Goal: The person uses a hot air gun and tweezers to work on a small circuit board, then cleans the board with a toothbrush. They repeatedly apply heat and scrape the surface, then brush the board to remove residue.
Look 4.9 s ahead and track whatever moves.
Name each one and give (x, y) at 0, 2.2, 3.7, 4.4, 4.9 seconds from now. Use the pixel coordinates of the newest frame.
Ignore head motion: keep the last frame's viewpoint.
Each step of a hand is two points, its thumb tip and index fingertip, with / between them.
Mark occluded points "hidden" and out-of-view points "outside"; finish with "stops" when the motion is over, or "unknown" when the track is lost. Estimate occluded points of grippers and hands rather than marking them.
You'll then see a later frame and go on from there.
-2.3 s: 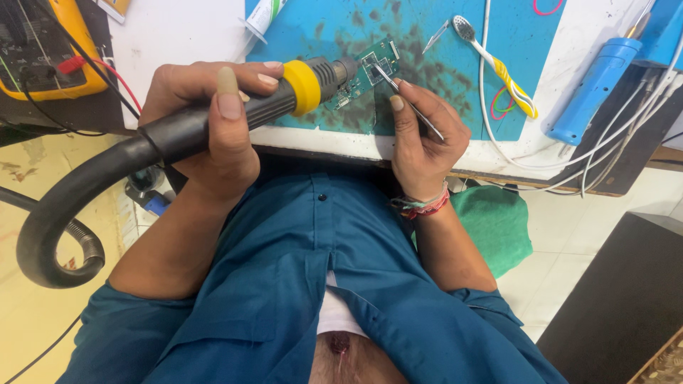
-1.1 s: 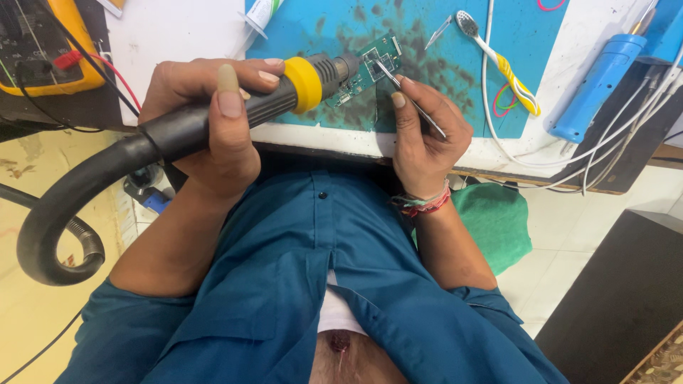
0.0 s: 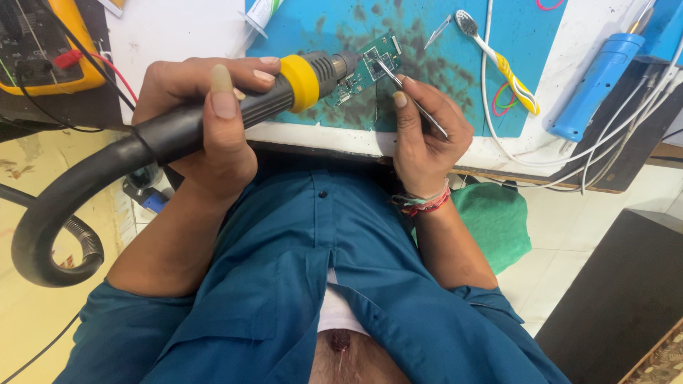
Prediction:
metal tweezers: (413, 100) (414, 96) (434, 107) (439, 113) (425, 91)
small green circuit board: (367, 68) (367, 68) (363, 59) (362, 58) (355, 59)
right hand: (401, 97)/(408, 81) (401, 96)/(411, 77) (425, 103)/(437, 89) (429, 108)/(439, 94) (416, 90)/(422, 73)

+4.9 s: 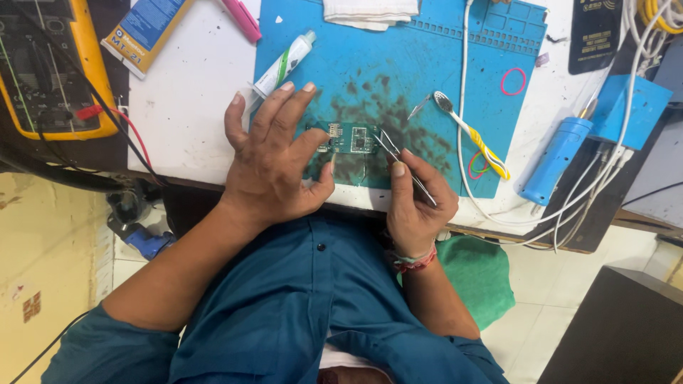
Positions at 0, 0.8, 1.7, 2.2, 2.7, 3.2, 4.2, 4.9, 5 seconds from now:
metal tweezers: (407, 170) (397, 168) (397, 168) (396, 169) (395, 172) (395, 174) (397, 172) (390, 174) (388, 171)
right hand: (399, 168)/(405, 154) (388, 166)/(396, 152) (386, 167)/(395, 153) (387, 167)/(394, 153) (388, 168)/(394, 156) (388, 168)/(393, 158) (386, 168)/(392, 158) (381, 168)/(386, 157) (381, 167)/(386, 156)

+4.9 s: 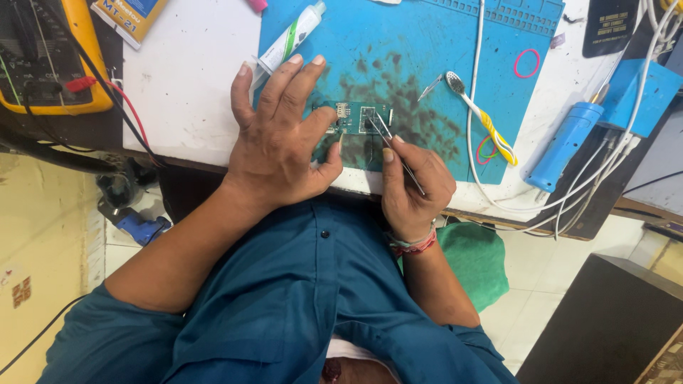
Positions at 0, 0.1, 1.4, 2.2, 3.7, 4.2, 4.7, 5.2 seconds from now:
metal tweezers: (398, 155) (397, 152) (403, 148) (413, 162) (400, 156) (499, 103) (517, 46) (517, 46)
small green circuit board: (353, 118) (354, 116) (354, 116) (351, 116) (351, 100) (350, 97) (352, 94) (353, 99)
yellow and white toothbrush: (482, 116) (482, 116) (482, 116) (482, 116) (482, 116) (482, 116) (486, 122) (418, 145)
left hand: (332, 145)/(322, 125) (332, 144)/(322, 126) (331, 143)/(322, 124) (359, 159)/(331, 99) (346, 151)/(329, 113) (344, 148)/(330, 108) (339, 149)/(329, 110) (351, 152)/(344, 86)
right hand: (389, 148)/(396, 137) (389, 148)/(396, 136) (393, 146)/(401, 133) (406, 155)/(411, 147) (392, 150)/(398, 143) (490, 111)/(504, 93) (474, 117)/(483, 111) (408, 137)/(404, 116)

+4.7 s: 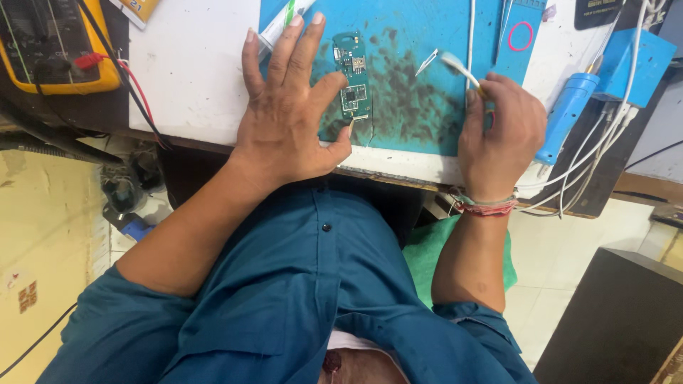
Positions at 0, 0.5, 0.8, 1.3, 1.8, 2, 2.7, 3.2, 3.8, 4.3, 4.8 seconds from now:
yellow and white toothbrush: (480, 91) (417, 111) (413, 103) (407, 102) (420, 109) (434, 99) (419, 114) (409, 112) (422, 96) stops
left hand: (342, 131)/(332, 94) (354, 132)/(345, 69) (353, 132)/(343, 73) (354, 129)/(344, 70) (354, 131)/(345, 67) (358, 132)/(340, 65) (359, 127)/(350, 68) (355, 129)/(351, 70) stops
right hand: (470, 95)/(478, 88) (408, 114)/(403, 92) (410, 115)/(388, 97) (410, 119)/(387, 98) (424, 118)/(407, 102) (418, 112)/(411, 94) (390, 115)/(370, 101) (387, 122)/(360, 109) (390, 112)/(362, 101) stops

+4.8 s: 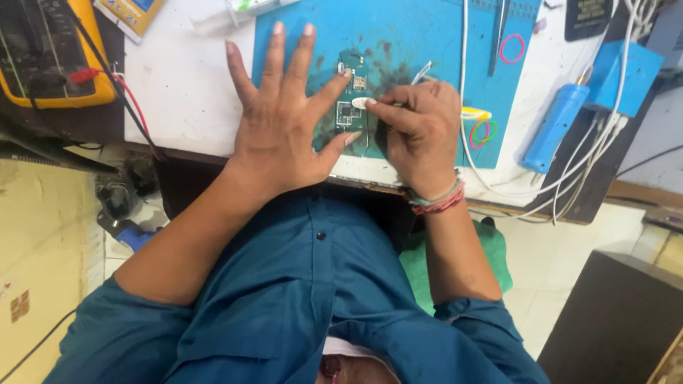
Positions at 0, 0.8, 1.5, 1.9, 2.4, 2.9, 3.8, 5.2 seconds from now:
yellow and white toothbrush: (422, 109) (411, 111) (416, 113) (432, 130) (422, 117) (418, 117) (446, 105) (487, 59)
right hand: (385, 116)/(362, 106) (383, 119)/(360, 109) (385, 115)/(364, 106) (403, 127)/(386, 113) (391, 114)/(381, 99) (379, 115)/(360, 103) (419, 107)/(396, 89) (417, 85)/(427, 77)

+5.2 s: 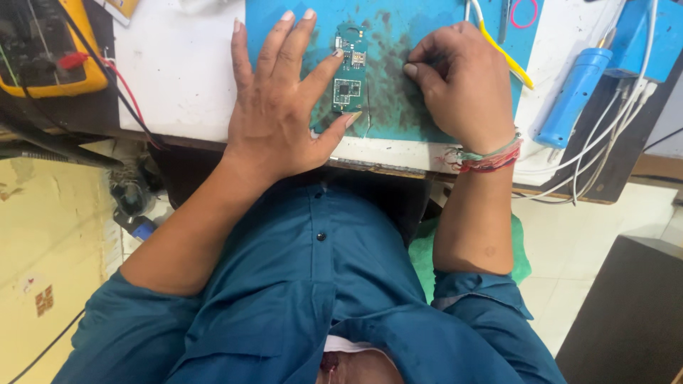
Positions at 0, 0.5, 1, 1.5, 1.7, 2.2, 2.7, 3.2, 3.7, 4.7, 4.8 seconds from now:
thin scalpel blade: hidden hidden hidden hidden (371, 67) (363, 62) (363, 65) (361, 75) stops
left hand: (346, 119)/(333, 61) (344, 120)/(331, 63) (349, 119)/(330, 61) (348, 119)/(340, 70) (349, 117)/(340, 71) (349, 117)/(341, 70) (349, 117)/(337, 74) (348, 117)/(339, 71) (349, 118)/(338, 74) (349, 118)/(317, 28) (349, 118)/(316, 28)
right hand: (413, 67)/(423, 57) (412, 76)/(418, 65) (419, 73)/(422, 66) (402, 71)/(407, 57) (381, 82)/(385, 65) (370, 78)/(373, 67) (372, 78)/(374, 68) (374, 83)/(374, 73) stops

